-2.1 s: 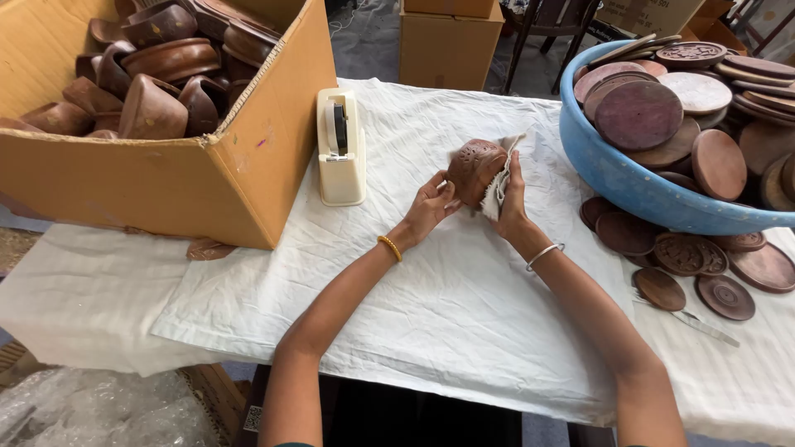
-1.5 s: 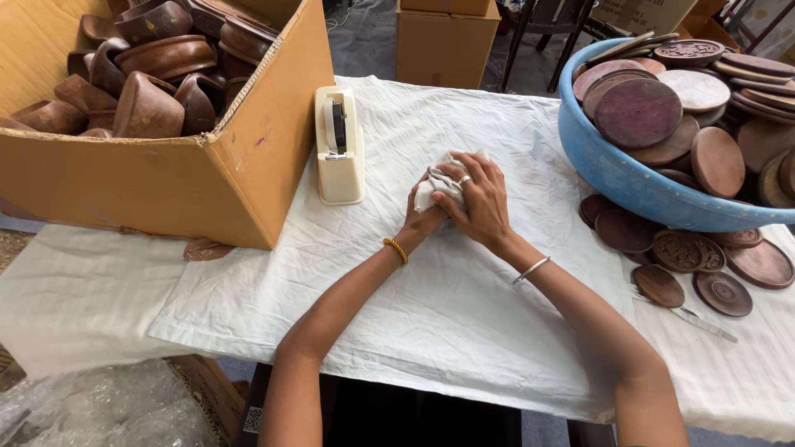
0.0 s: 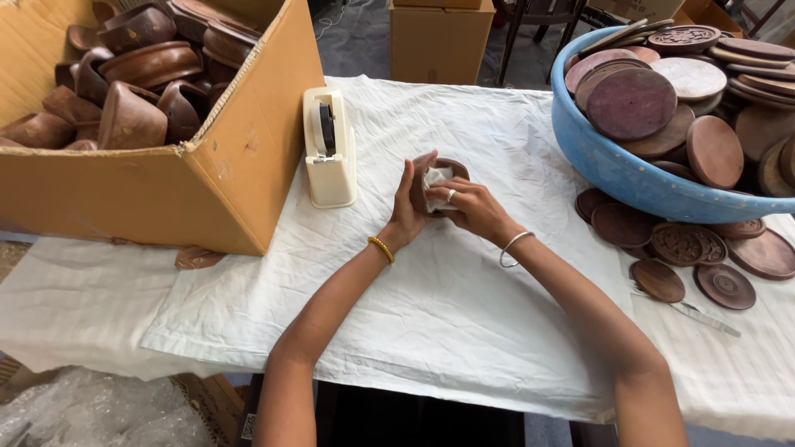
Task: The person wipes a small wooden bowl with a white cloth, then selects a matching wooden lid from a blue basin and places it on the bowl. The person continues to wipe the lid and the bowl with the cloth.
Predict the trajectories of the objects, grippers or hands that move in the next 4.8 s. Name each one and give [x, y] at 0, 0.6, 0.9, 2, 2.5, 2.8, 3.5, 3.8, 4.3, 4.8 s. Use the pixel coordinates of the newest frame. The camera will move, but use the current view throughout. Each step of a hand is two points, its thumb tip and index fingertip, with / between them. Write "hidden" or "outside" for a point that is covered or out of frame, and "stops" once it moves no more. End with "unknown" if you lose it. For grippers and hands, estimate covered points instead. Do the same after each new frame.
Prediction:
small carved wooden bowl: [443, 184] [442, 189] [440, 190] [441, 192] [438, 187] [432, 188] [427, 196] [427, 207] [446, 208] [433, 205]
white wiping cloth: [437, 186] [448, 192] [445, 205] [454, 194] [448, 191] [451, 202] [432, 167] [416, 189] [457, 175] [426, 184]
left hand: [402, 160]/[434, 150] [426, 170]/[443, 156] [425, 174]/[443, 158] [428, 173]/[443, 158] [422, 169]/[436, 156] [421, 171]/[436, 159] [401, 167]/[436, 166] [442, 205]/[435, 178] [450, 194]/[450, 184] [458, 223]/[439, 192]
right hand: [449, 206]/[428, 188] [443, 202]/[453, 195] [434, 209]/[445, 207] [466, 205]/[456, 196] [450, 202]/[448, 186] [434, 193]/[430, 183] [440, 181]/[449, 156] [425, 191]/[420, 161] [462, 154]/[454, 161] [434, 176]/[431, 160]

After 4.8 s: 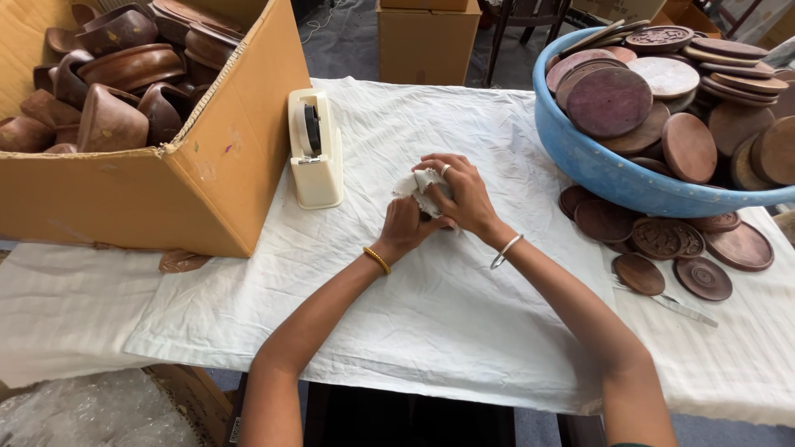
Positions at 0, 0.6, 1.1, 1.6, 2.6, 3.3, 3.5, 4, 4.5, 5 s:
small carved wooden bowl: [430, 206] [449, 192] [440, 198] [413, 181] [434, 210] [442, 210] [447, 208] [451, 192] [440, 209] [451, 191]
white wiping cloth: [424, 185] [471, 182] [454, 192] [435, 196] [475, 191] [449, 181] [455, 183] [471, 190] [460, 181] [465, 189]
left hand: [455, 223]/[436, 193] [430, 194]/[429, 176] [427, 198]/[430, 181] [407, 180]/[404, 158] [431, 200]/[436, 187] [462, 219]/[452, 195] [459, 235]/[436, 183] [465, 232]/[455, 190] [452, 231]/[443, 192] [470, 229]/[447, 223]
right hand: [431, 177]/[428, 161] [471, 160]/[458, 168] [447, 166]/[449, 164] [440, 178]/[444, 156] [422, 207]/[422, 185] [443, 178]/[430, 173] [435, 197]/[422, 190] [474, 152]/[449, 167] [410, 220]/[408, 201] [475, 156]/[460, 163]

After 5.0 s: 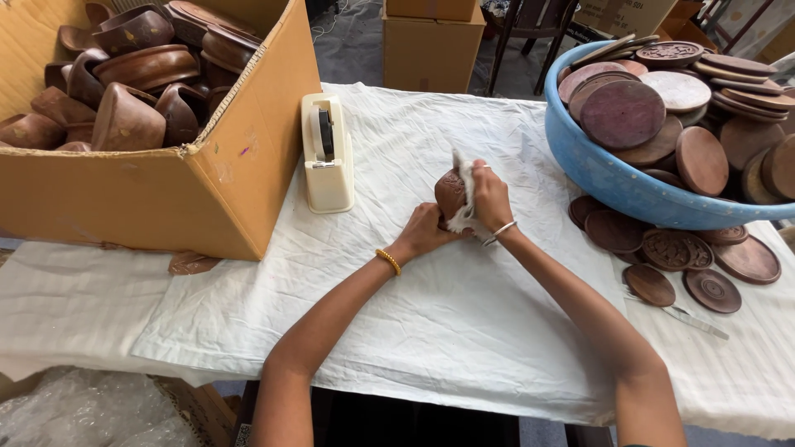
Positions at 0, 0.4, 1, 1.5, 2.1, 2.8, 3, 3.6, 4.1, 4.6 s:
small carved wooden bowl: [452, 196] [448, 210] [452, 186] [454, 202] [440, 182] [431, 175] [424, 180] [432, 188] stops
white wiping cloth: [466, 195] [474, 179] [479, 194] [483, 195] [462, 183] [427, 198] [454, 186] [436, 197] [439, 197] [441, 207]
left hand: [471, 235]/[447, 229] [454, 234]/[451, 214] [466, 223]/[450, 184] [451, 211]/[445, 173] [441, 196]/[433, 176] [406, 173]/[429, 170] [396, 171]/[438, 166] [400, 170]/[441, 168] [408, 170]/[428, 158] [411, 174]/[432, 160]
right hand: [477, 162]/[462, 169] [430, 199]/[429, 182] [486, 158]/[450, 164] [477, 146]/[464, 163] [448, 167]/[463, 150] [423, 203]/[432, 178] [464, 162]/[468, 156] [431, 211]/[424, 202] [432, 211]/[432, 190] [433, 188]/[431, 183]

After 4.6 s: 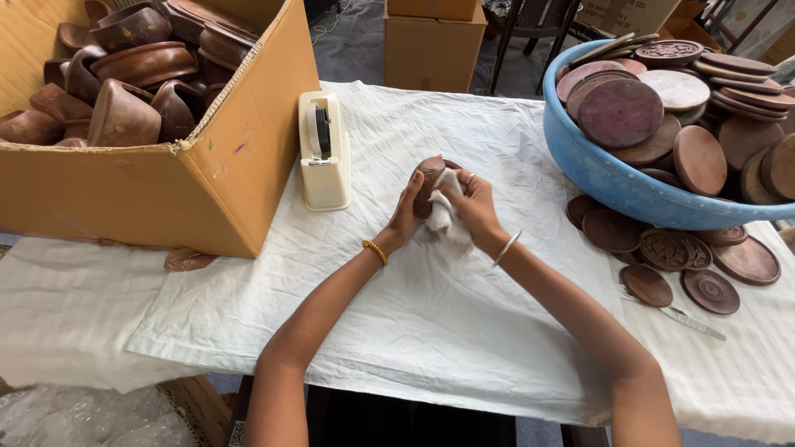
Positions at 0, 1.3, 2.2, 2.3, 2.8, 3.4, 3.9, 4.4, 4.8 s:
small carved wooden bowl: [435, 184] [429, 186] [434, 177] [441, 167] stops
white wiping cloth: [447, 205] [458, 196] [445, 176] [452, 164] [446, 178] stops
left hand: [418, 171]/[439, 157] [411, 171]/[435, 166] [420, 162]/[437, 151] [426, 155]/[443, 142] stops
right hand: [440, 185]/[437, 180] [459, 176]/[453, 175] [448, 186]/[441, 177] [451, 178]/[447, 165] [441, 195]/[442, 182] [446, 192]/[453, 184] [452, 161]/[451, 155] [455, 184]/[452, 177] [447, 194]/[444, 179]

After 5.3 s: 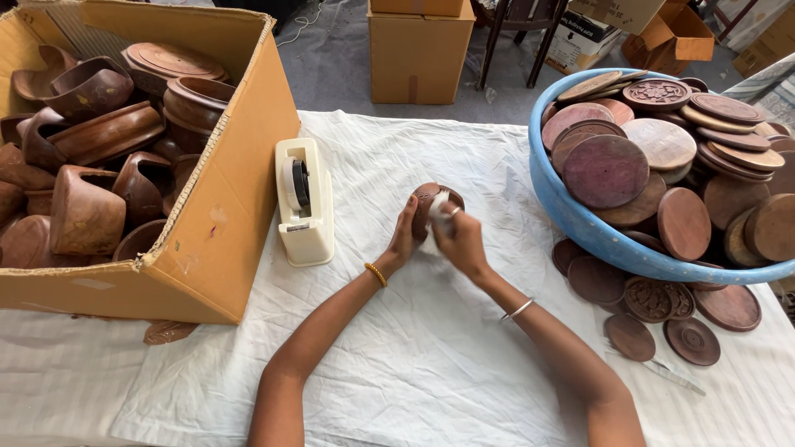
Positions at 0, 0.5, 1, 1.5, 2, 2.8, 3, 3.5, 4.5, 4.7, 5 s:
small carved wooden bowl: [435, 210] [433, 214] [432, 212] [435, 213] [444, 209] [429, 228] [443, 229] [455, 230] [401, 200] [423, 214] [403, 192]
white wiping cloth: [439, 214] [445, 212] [446, 222] [440, 215] [414, 211] [423, 208] [442, 189] [454, 186] [422, 219] [452, 186] [418, 221]
left hand: [411, 196]/[435, 195] [416, 201]/[437, 187] [417, 199]/[438, 190] [413, 199]/[434, 193] [409, 215]/[429, 203] [419, 208]/[438, 204] [422, 203]/[444, 200] [473, 255]/[456, 197] [382, 197]/[381, 180] [403, 200]/[411, 184] [372, 184]/[393, 176]
right hand: [435, 222]/[436, 210] [446, 228]/[445, 215] [439, 220]/[440, 208] [442, 228]/[441, 215] [397, 250]/[392, 218] [422, 228]/[419, 201] [463, 197]/[448, 190] [452, 215]/[454, 198] [424, 244]/[427, 209] [461, 213]/[457, 181] [412, 245]/[416, 207]

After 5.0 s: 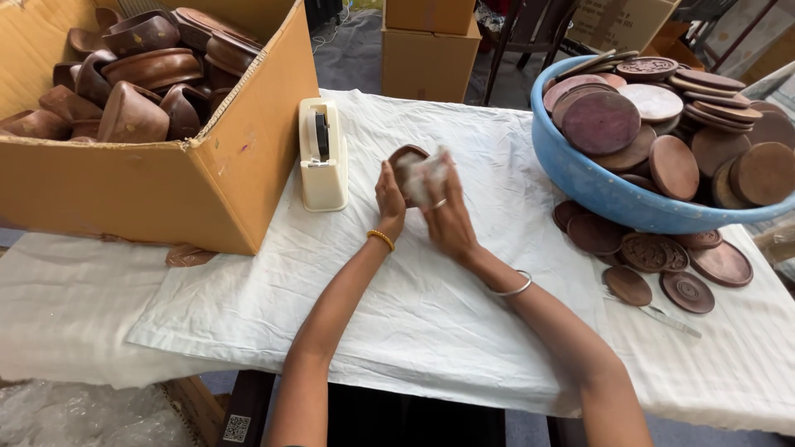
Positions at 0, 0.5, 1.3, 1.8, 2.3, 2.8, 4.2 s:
small carved wooden bowl: [411, 171] [427, 186] [439, 203] [425, 182] [437, 182] [426, 191] [438, 182]
white wiping cloth: [427, 178] [439, 163] [446, 162] [439, 170] [458, 186] [440, 161] [452, 226]
left hand: [384, 161]/[402, 159] [405, 160]/[427, 163] [444, 183]/[437, 180] [441, 183]/[430, 169] [431, 185]/[428, 186] [430, 180]/[423, 186] [424, 169]/[418, 194]
right hand: [421, 200]/[425, 165] [451, 177]/[441, 157] [478, 168]/[436, 175] [435, 207]/[446, 166] [472, 179]/[440, 175] [430, 191]/[429, 161] [472, 167]/[450, 172]

